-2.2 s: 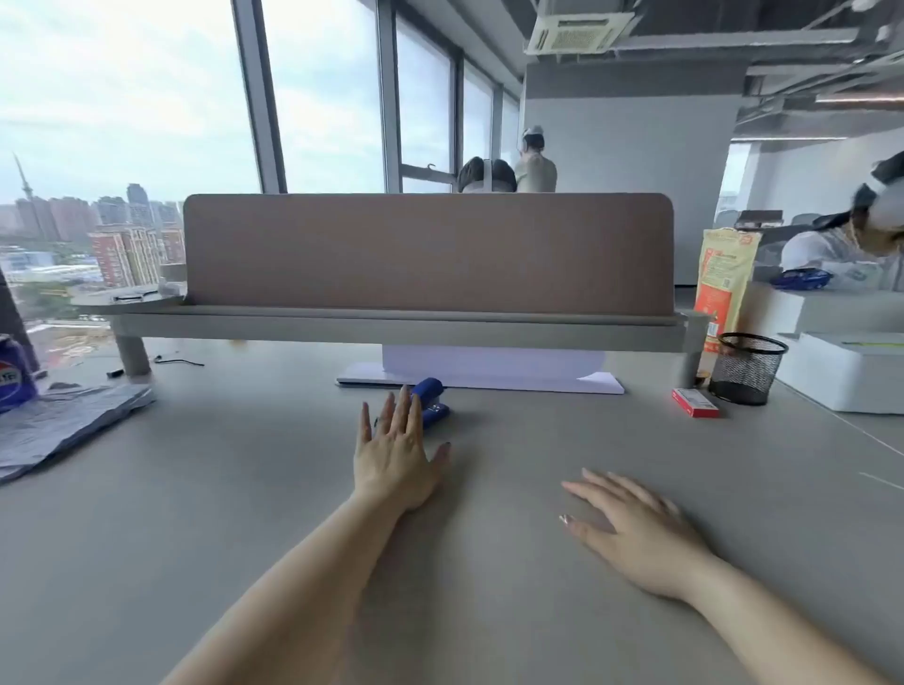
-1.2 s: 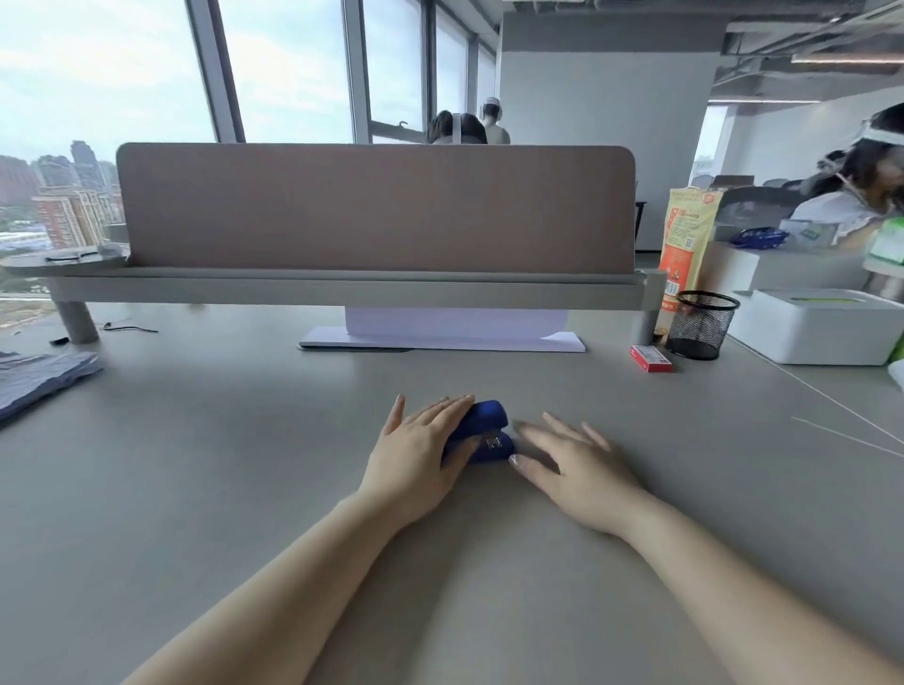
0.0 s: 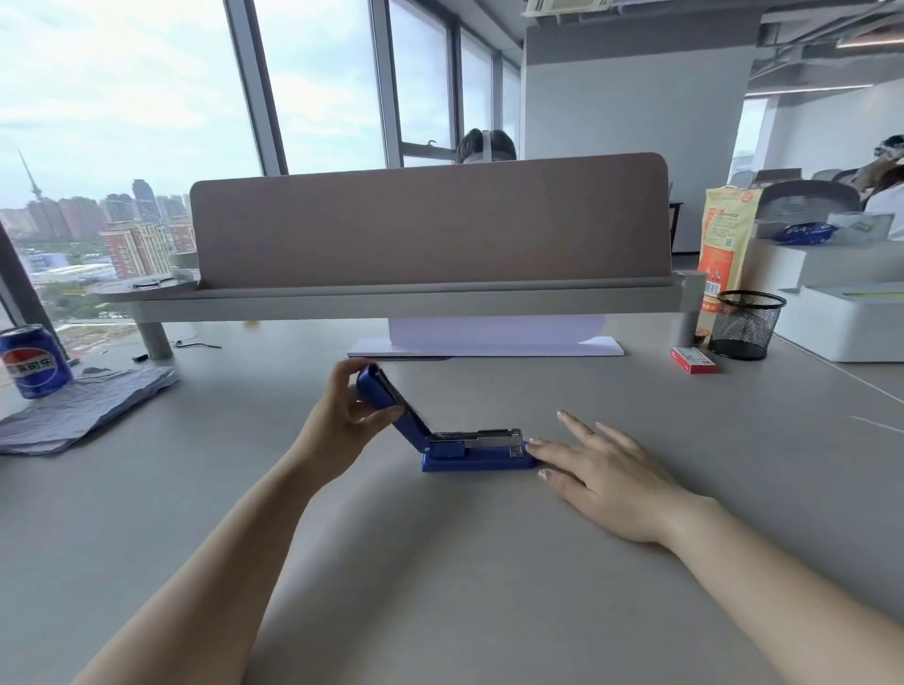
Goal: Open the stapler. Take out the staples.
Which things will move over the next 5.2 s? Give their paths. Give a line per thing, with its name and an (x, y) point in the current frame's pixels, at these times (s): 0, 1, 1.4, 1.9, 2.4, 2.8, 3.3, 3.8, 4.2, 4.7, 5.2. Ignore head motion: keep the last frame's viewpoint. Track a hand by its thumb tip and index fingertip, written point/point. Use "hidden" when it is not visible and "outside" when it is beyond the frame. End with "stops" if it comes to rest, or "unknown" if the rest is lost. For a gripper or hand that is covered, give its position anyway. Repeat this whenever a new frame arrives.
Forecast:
small red and white staple box: (694, 360) (694, 360) (694, 360) (700, 356) (701, 383) (746, 453) (732, 459) (724, 459) (721, 463) (711, 472) (712, 472)
left hand: (397, 412)/(382, 371) (434, 427)/(402, 379) (694, 463)/(661, 413) (695, 449)/(662, 401) (695, 450)/(659, 405) (693, 462)/(662, 417) (721, 478)/(693, 416) (722, 484)/(697, 421) (721, 479)/(696, 417) (713, 481)/(699, 451) (711, 481)/(695, 452)
right hand: (545, 468)/(523, 437) (613, 452)/(612, 415) (757, 458)/(767, 427) (696, 362)/(709, 340) (700, 397)/(700, 374) (747, 467)/(738, 438) (746, 482)/(752, 447) (738, 480)/(738, 439) (751, 491)/(751, 448) (764, 501)/(751, 455) (774, 472)/(761, 449)

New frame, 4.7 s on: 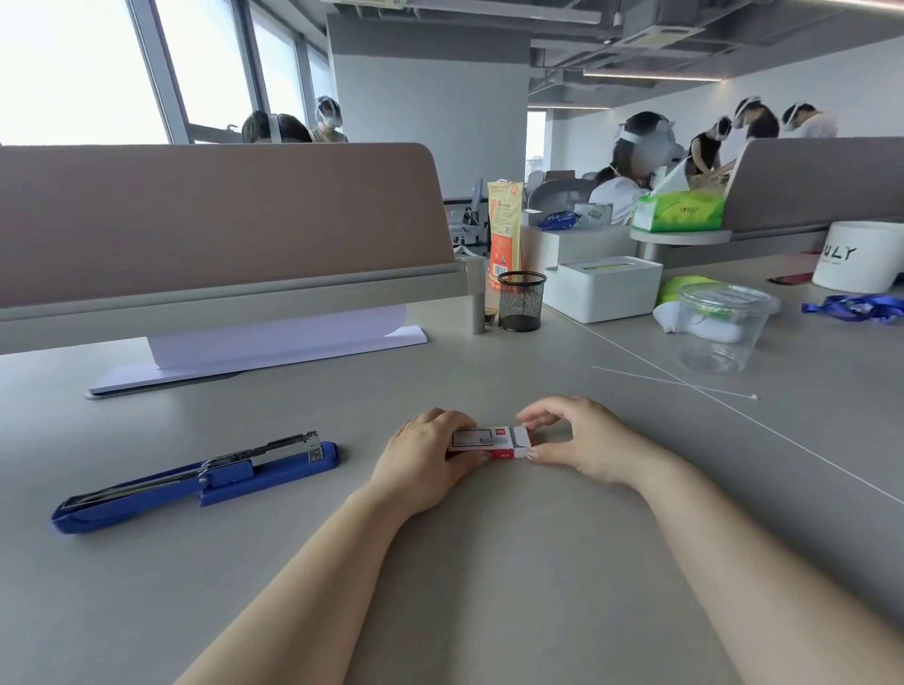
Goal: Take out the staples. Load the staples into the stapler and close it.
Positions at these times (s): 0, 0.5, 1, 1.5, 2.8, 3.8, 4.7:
small red and white staple box: (486, 442) (487, 442) (484, 440) (484, 440) (476, 431) (469, 434) (469, 434)
silver strip of staples: hidden (519, 435) (524, 435) (523, 432) (529, 447) (535, 456) (532, 468)
left hand: (486, 450)/(477, 424) (485, 450)/(474, 425) (487, 453)/(474, 423) (488, 453)/(473, 423) (474, 437)/(460, 416) (442, 418)/(422, 386) (344, 517)/(337, 475)
right hand: (526, 457)/(515, 419) (530, 430)/(520, 411) (524, 424)/(515, 418) (518, 409)/(521, 413) (539, 421)/(503, 418) (530, 446)/(524, 452) (532, 477)/(525, 469)

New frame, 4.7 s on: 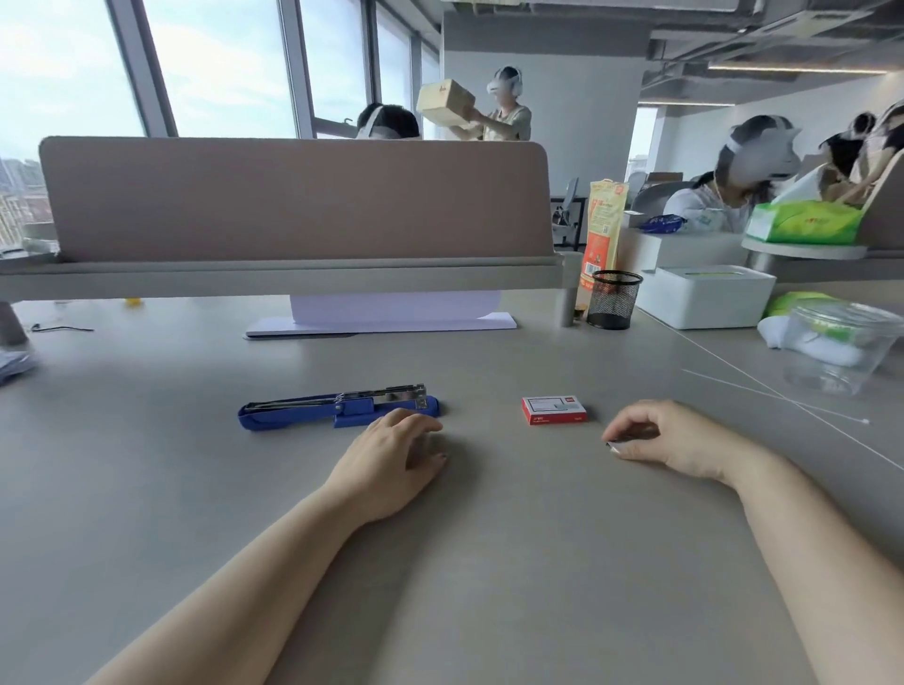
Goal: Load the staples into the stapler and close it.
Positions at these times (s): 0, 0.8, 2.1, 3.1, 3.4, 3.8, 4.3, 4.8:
blue stapler: (340, 408) (340, 408) (361, 411) (349, 414) (346, 414) (360, 404) (397, 401) (405, 402)
silver strip of staples: (612, 446) (507, 404) (395, 394) hidden hidden hidden hidden hidden
left hand: (446, 453)/(441, 420) (408, 414)/(404, 383) (382, 417)/(372, 388) (332, 396)/(289, 358) (301, 401)/(246, 387) (331, 336)/(282, 291) (414, 419)/(396, 358) (423, 426)/(412, 368)
right hand: (611, 453)/(606, 444) (512, 406)/(508, 404) (394, 392)/(392, 388) (413, 405)/(420, 377) (417, 427)/(432, 396) (443, 413)/(458, 382) (454, 418)/(458, 387) (453, 407)/(447, 372)

